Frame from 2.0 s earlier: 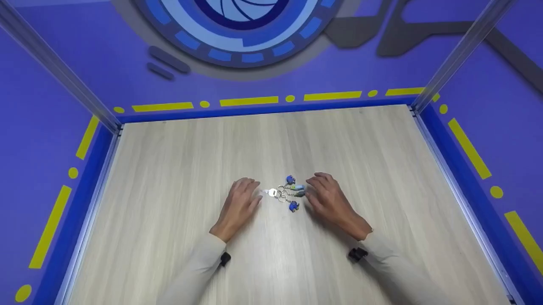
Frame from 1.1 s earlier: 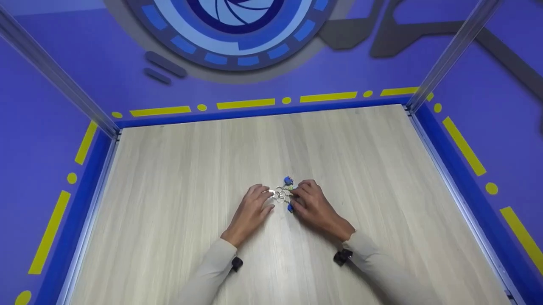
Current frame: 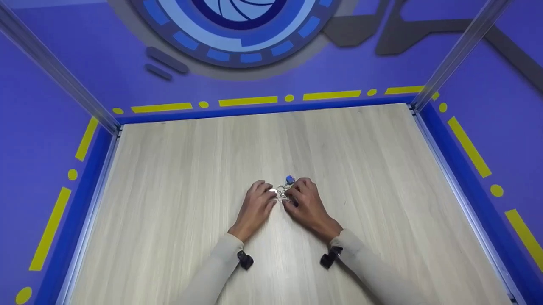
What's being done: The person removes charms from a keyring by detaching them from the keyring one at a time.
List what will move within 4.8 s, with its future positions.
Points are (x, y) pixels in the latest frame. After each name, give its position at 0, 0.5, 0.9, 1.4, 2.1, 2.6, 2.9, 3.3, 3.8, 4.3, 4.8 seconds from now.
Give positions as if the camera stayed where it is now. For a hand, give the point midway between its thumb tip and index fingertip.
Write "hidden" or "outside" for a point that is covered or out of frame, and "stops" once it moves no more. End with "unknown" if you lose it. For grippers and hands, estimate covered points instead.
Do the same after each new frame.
left hand: (279, 200) (280, 201) (280, 201) (284, 202) (290, 208) (289, 207) (287, 205) stops

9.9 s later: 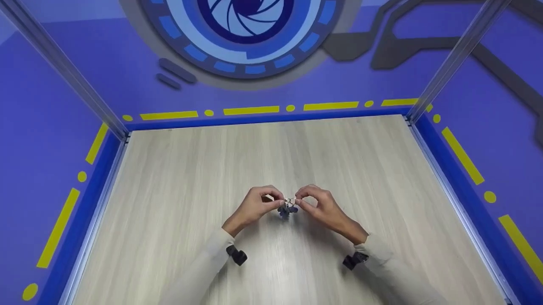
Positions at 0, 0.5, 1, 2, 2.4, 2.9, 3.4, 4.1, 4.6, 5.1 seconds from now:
keyring with key and charms: (288, 205) (289, 201) (291, 198) (293, 193) (293, 192) (292, 196) (290, 199) stops
left hand: (287, 204) (290, 200) (292, 197) (296, 190) (295, 189) (295, 194) (294, 195) stops
right hand: (299, 204) (302, 203) (299, 195) (300, 191) (302, 191) (299, 194) (298, 196) stops

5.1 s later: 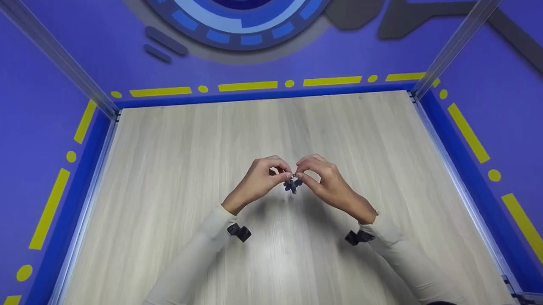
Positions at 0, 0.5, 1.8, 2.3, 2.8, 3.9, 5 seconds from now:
keyring with key and charms: (293, 180) (290, 179) (281, 181) (283, 179) (286, 176) (288, 175) (287, 167)
left hand: (295, 178) (292, 178) (285, 178) (287, 177) (290, 173) (292, 170) (291, 163)
right hand: (301, 178) (300, 179) (311, 185) (309, 174) (306, 171) (294, 174) (295, 167)

